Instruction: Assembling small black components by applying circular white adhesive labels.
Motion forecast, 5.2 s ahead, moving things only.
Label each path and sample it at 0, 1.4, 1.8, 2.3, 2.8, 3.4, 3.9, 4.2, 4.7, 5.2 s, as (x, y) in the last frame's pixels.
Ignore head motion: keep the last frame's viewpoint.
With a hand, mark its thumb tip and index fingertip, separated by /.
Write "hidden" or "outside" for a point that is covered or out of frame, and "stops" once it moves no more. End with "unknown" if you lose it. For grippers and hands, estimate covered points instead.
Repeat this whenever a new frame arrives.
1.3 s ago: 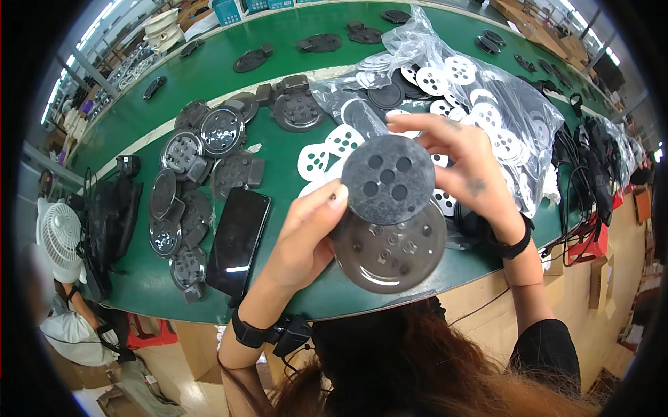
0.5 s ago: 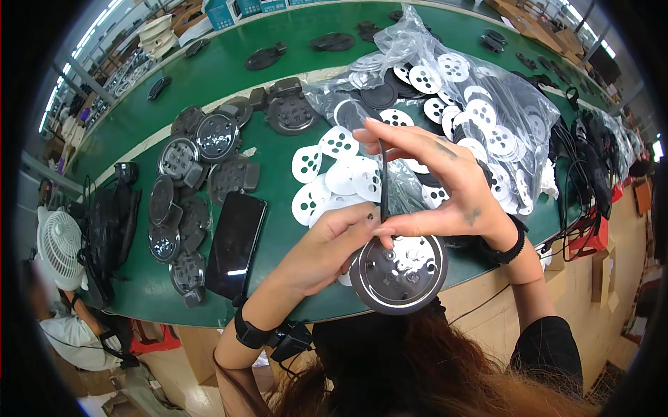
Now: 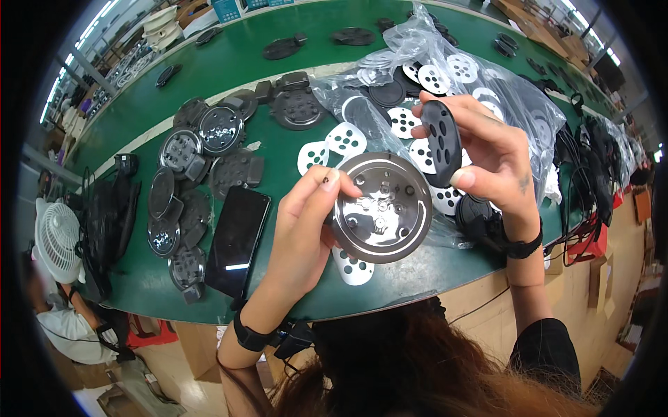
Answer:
smoky round plastic base: (380, 206) (373, 182) (375, 184) (367, 186) (376, 166) (368, 126) outside stops
black round adhesive pad: (441, 143) (410, 164) (399, 166) (388, 171) (385, 165) (370, 126) outside stops
smoky round plastic base: (282, 48) (282, 48) (282, 48) (282, 48) (282, 48) (282, 48) (372, 35) (372, 40) (305, 40) (365, 126)
left hand: (329, 177)/(354, 192) (365, 216)/(344, 151) (375, 225)/(351, 153) (374, 221)/(349, 150) (351, 204)/(338, 147) (338, 184)/(325, 152) (320, 179)/(328, 163) (326, 183)/(333, 170) (308, 175)/(318, 153) (298, 162)/(320, 141)
right hand: (442, 180)/(430, 100) (430, 154)/(443, 133) (424, 161)/(442, 143) (415, 169)/(433, 148) (422, 154)/(423, 115) (399, 116)/(391, 118) (367, 37)/(370, 31) (369, 45)/(374, 39) (329, 20)/(330, 34) (412, 104)/(403, 103)

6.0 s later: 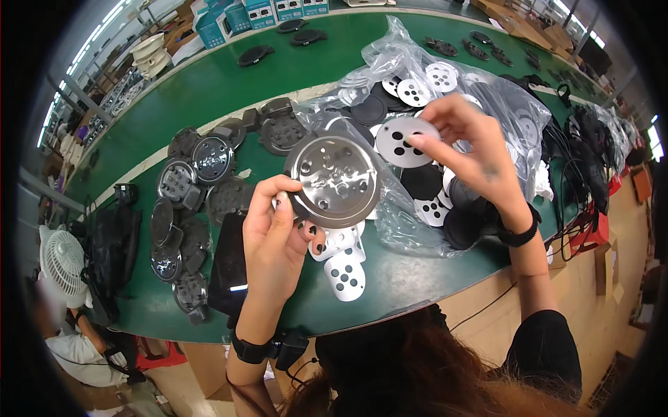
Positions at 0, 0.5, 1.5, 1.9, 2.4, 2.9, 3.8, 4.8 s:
smoky round plastic base: (333, 181) (371, 236) (339, 210) (339, 212) (349, 192) (347, 189) (334, 204) (328, 244)
black round adhesive pad: (406, 142) (373, 196) (355, 194) (356, 196) (359, 196) (357, 200) (381, 173) (351, 195)
white perforated backing paper: (406, 142) (373, 196) (355, 194) (356, 196) (359, 196) (358, 200) hidden hidden
left hand: (278, 194)/(293, 181) (357, 232)/(362, 226) (349, 229)/(350, 230) (354, 236)/(356, 231) (355, 238)/(357, 233) (356, 239)/(356, 229) (326, 231)/(336, 226) (309, 214)/(321, 226)
right hand: (417, 146)/(422, 123) (387, 205)/(396, 169) (383, 232)/(382, 213) (379, 238)/(385, 224) (388, 238)/(390, 226) (384, 240)/(386, 223) (418, 176)/(410, 165) (397, 173)/(390, 142)

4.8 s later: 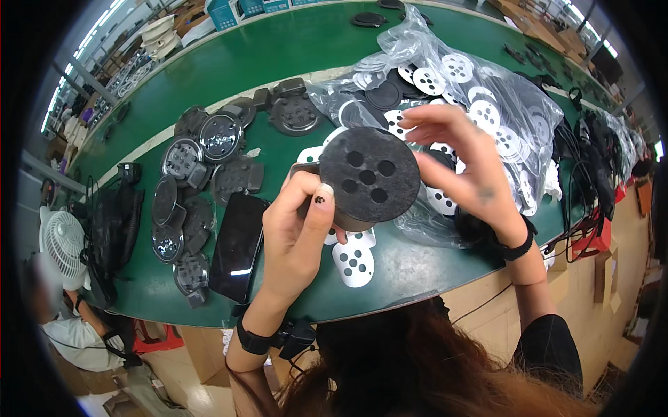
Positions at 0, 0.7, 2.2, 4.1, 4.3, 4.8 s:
smoky round plastic base: (350, 219) (372, 169) (359, 167) (364, 190) stops
black round adhesive pad: (369, 174) (407, 230) (411, 164) (394, 178) (390, 180) (386, 178)
left hand: (326, 191)/(336, 205) (369, 222)/(365, 220) (322, 203)/(290, 140) (354, 220)/(349, 193) (353, 220)/(348, 193) (351, 213)/(340, 189)
right hand: (416, 155)/(411, 124) (442, 268)/(374, 184) (434, 160)/(406, 143) (410, 179)/(402, 158) (407, 178)/(399, 159) (401, 189)/(394, 164)

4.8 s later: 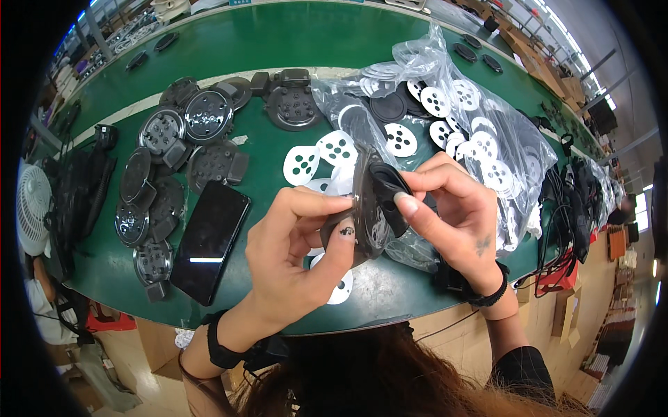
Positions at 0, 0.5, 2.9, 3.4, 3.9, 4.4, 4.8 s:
smoky round plastic base: (367, 206) (400, 209) (444, 196) (358, 115) (446, 27) stops
black round adhesive pad: (389, 197) (403, 212) (448, 192) (360, 112) (440, 23) stops
left hand: (347, 230)/(341, 202) (333, 212)/(346, 183) unknown
right hand: (401, 211)/(399, 184) (412, 191)/(392, 159) (421, 182)/(414, 151) (375, 88)/(353, 96) (417, 131)/(410, 95) (432, 169)/(433, 136) (450, 156)/(431, 130)

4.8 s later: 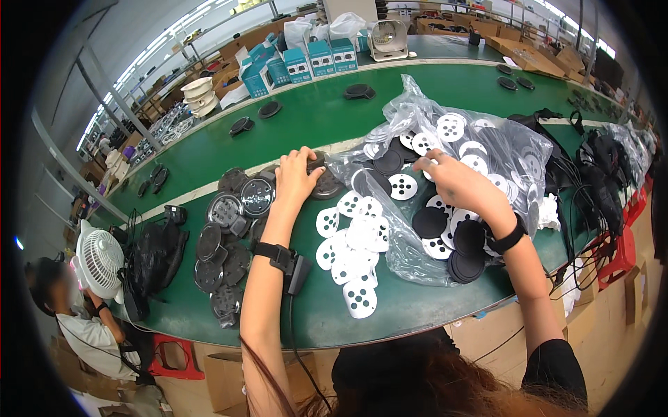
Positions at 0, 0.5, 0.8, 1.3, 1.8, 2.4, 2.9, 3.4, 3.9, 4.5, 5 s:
smoky round plastic base: (326, 180) (317, 195) (352, 204) (347, 216) (387, 208) (378, 212) (377, 211) (376, 210) (373, 210) (315, 187) (368, 215)
black round adhesive pad: hidden (399, 179) (391, 178) (382, 213) (365, 225) (369, 231) (370, 229) (368, 229) (370, 222) (316, 227) (378, 265)
white perforated backing paper: hidden hidden hidden (382, 213) (365, 225) (369, 231) (370, 229) (368, 229) (369, 220) (367, 216) hidden
left hand: (317, 170)/(311, 153) (294, 192)/(295, 178) (330, 210)/(330, 194) (339, 237)/(339, 242) (361, 257)/(374, 234) (354, 245)/(357, 252) (372, 256)/(366, 254) (371, 254)/(363, 252) (372, 248)/(367, 245) (279, 235)/(291, 226) (350, 270)/(353, 259)
right hand: (444, 185)/(422, 169) (426, 170)/(410, 143) (415, 182)/(399, 157) (405, 231)/(396, 226) (389, 253)/(377, 239) (387, 258)/(381, 239) (386, 252)/(386, 240) unknown

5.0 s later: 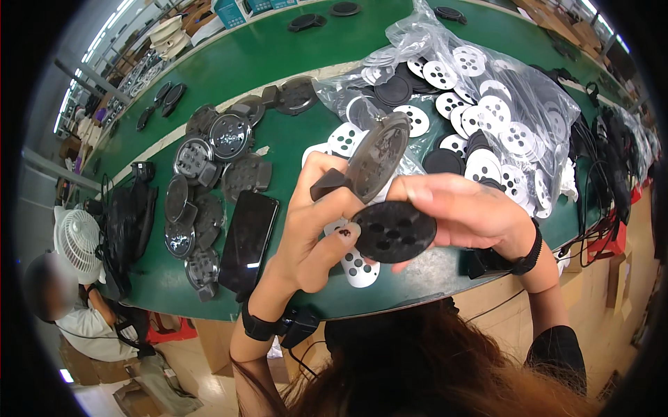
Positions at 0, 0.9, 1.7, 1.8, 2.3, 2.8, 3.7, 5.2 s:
smoky round plastic base: (376, 158) (375, 158) (347, 149) (351, 152) (357, 155) (360, 155) (363, 174) (368, 188)
black round adhesive pad: (394, 231) (399, 241) (396, 169) (391, 169) (393, 172) (394, 166) (407, 161) (395, 170)
left hand: (354, 237)/(356, 219) (347, 262)/(358, 229) (343, 214)/(336, 177) (357, 218)/(347, 181) (364, 218)/(373, 180) (367, 219)/(378, 178) (339, 196)/(318, 160) (363, 204)/(335, 166)
right hand: (413, 183)/(382, 218) (415, 221)/(380, 232) (423, 170)/(428, 141) (419, 172)/(424, 149) (412, 191)/(406, 167) (402, 203)/(410, 161) (425, 142)/(444, 134) (412, 155)/(444, 147)

